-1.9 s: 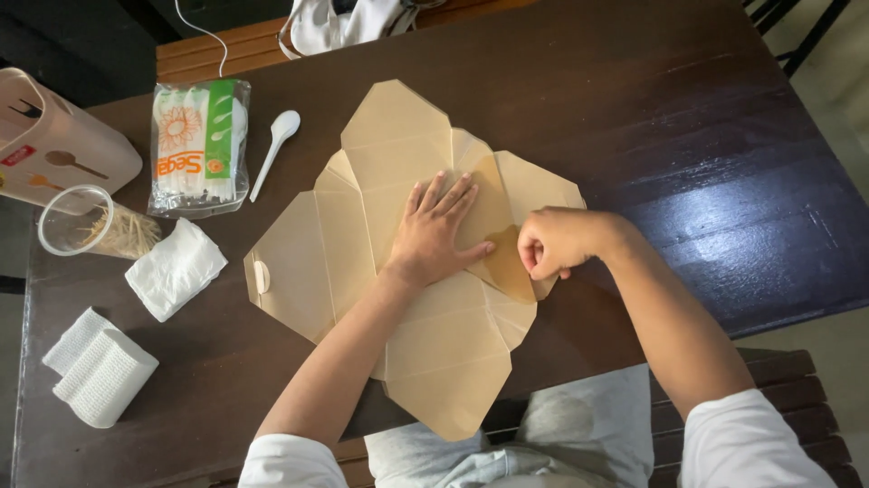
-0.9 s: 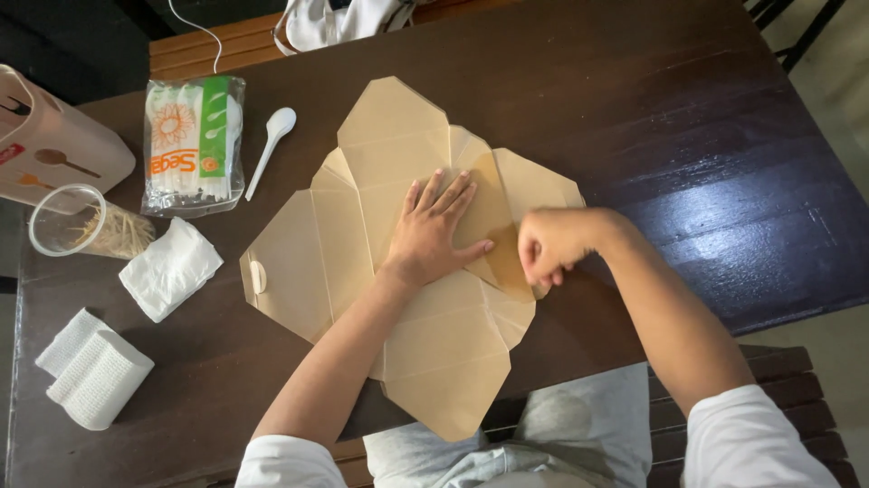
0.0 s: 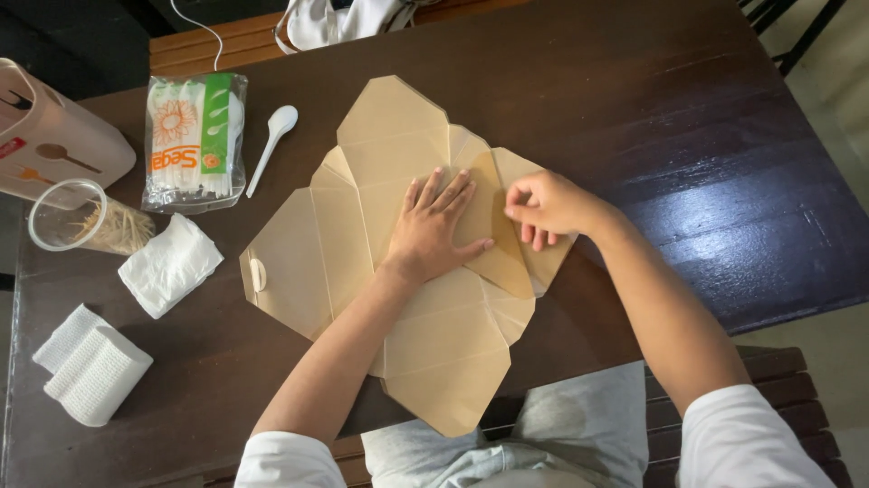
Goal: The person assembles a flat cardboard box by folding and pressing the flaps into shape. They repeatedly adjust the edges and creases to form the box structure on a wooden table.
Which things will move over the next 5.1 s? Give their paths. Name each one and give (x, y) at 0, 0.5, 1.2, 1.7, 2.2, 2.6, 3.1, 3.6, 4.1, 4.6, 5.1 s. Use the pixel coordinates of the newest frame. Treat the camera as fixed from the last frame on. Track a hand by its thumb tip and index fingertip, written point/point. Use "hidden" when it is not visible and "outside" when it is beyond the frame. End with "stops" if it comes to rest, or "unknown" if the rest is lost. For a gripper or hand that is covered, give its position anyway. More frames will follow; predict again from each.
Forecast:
left hand: (487, 247)/(472, 187) (489, 247)/(472, 188) (486, 247)/(474, 192) (491, 247)/(482, 220) unknown
right hand: (512, 213)/(510, 216) (506, 208)/(493, 192) (507, 203)/(493, 186) (497, 194)/(486, 180) (496, 195)/(489, 181) (497, 199)/(488, 184) (495, 198)/(492, 180) (507, 207)/(502, 205) (503, 196)/(500, 188) (508, 224)/(509, 218) (507, 198)/(503, 195)

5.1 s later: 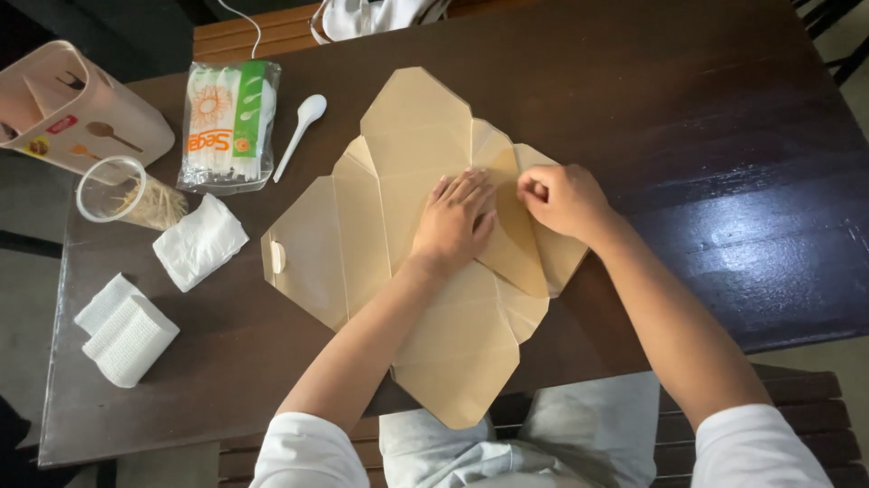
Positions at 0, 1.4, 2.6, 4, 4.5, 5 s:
left hand: (494, 214)/(492, 187) (522, 253)/(491, 223) (497, 215)/(493, 190) stops
right hand: (526, 198)/(522, 195) (523, 204)/(522, 200) (523, 234)/(545, 213) (526, 274)/(547, 229) (527, 200)/(531, 192) (523, 202)/(521, 195)

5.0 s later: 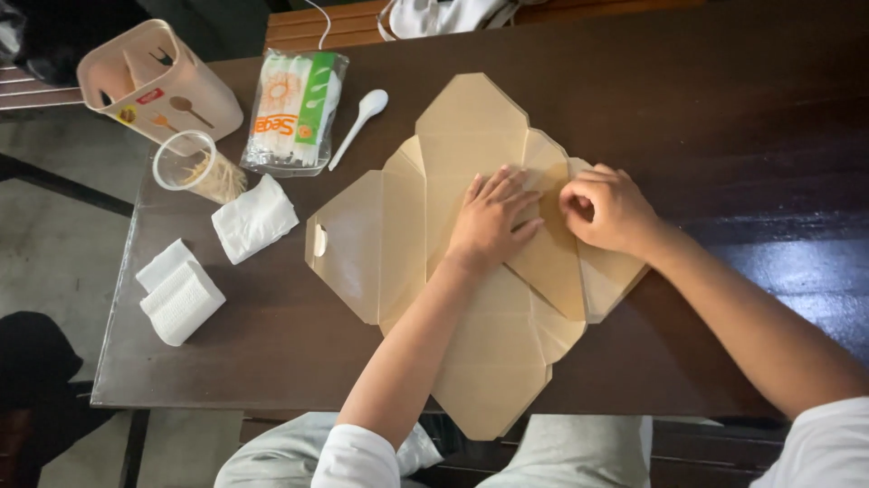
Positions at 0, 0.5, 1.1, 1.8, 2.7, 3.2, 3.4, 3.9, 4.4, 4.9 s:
right hand: (568, 212)/(567, 205) (568, 198)/(567, 196) (589, 255)/(590, 252) (579, 303)/(582, 306) (579, 300)/(582, 298) (564, 199)/(558, 183) (560, 207)/(560, 199) (571, 268)/(572, 268) (578, 297)/(583, 294) (575, 311)/(583, 309)

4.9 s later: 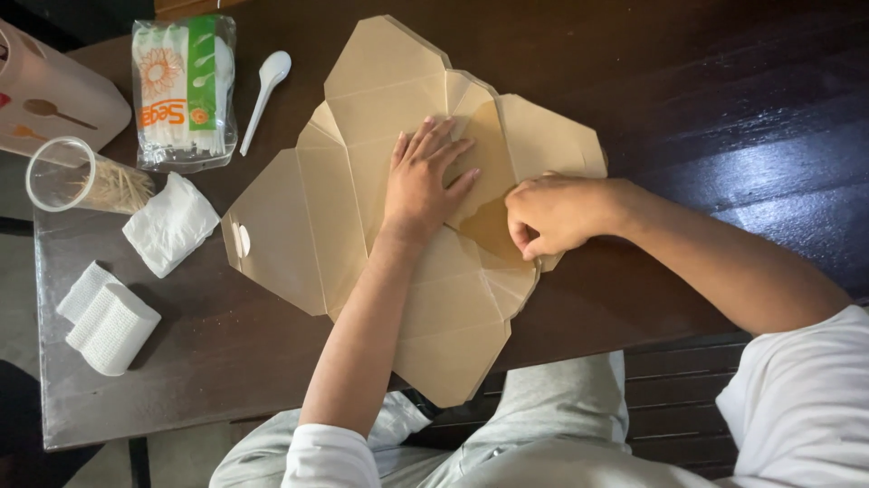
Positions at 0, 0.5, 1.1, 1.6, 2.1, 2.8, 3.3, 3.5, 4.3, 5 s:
right hand: (528, 259)/(536, 256) (517, 238)/(519, 237) (498, 142)/(488, 135) (496, 150)/(488, 126) (501, 149)/(503, 143) (529, 255)/(532, 255) (533, 265)/(537, 266) (533, 263)/(534, 265) (509, 143)/(501, 137) (507, 178)/(507, 178)

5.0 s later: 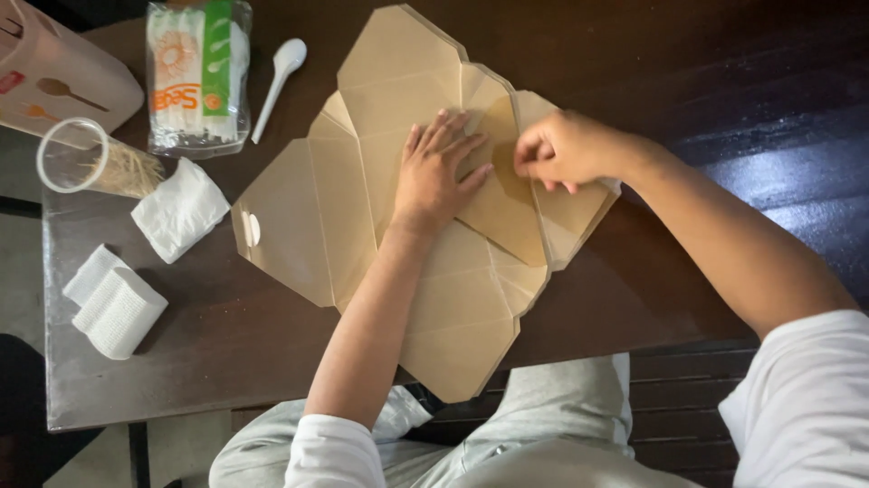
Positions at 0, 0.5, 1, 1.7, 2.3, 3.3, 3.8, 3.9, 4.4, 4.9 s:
right hand: (521, 174)/(520, 174) (527, 209)/(524, 209) (540, 243)/(539, 248) (520, 181)/(518, 180) (523, 143)/(504, 117) (520, 169)/(519, 166) (521, 174)/(516, 173) (530, 200)/(527, 201) (536, 221)/(535, 223) (535, 221)/(533, 223)

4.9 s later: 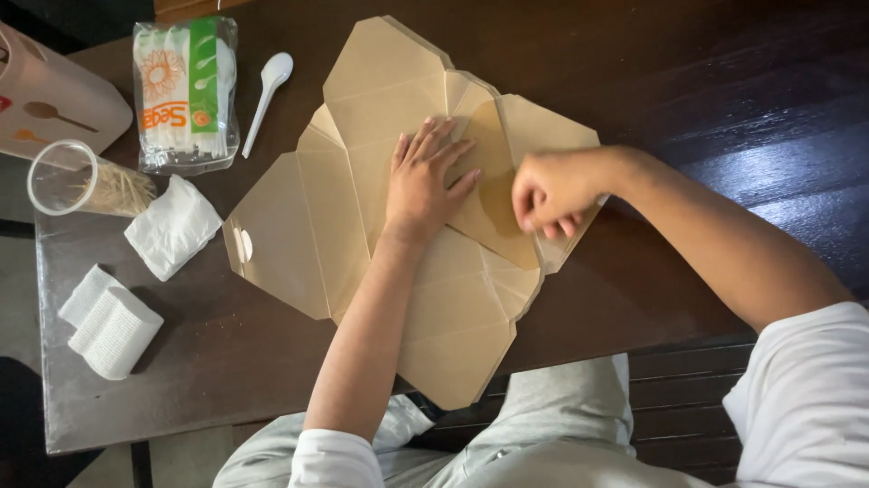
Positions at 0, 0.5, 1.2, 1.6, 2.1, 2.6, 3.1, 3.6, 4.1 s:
right hand: (528, 225)/(526, 227) (528, 218)/(529, 222) (515, 207)/(514, 208) (530, 248)/(531, 251) (524, 229)/(524, 229) (514, 206)/(513, 205) (509, 177)/(510, 177) (528, 225)/(527, 226) (528, 231)/(524, 235)

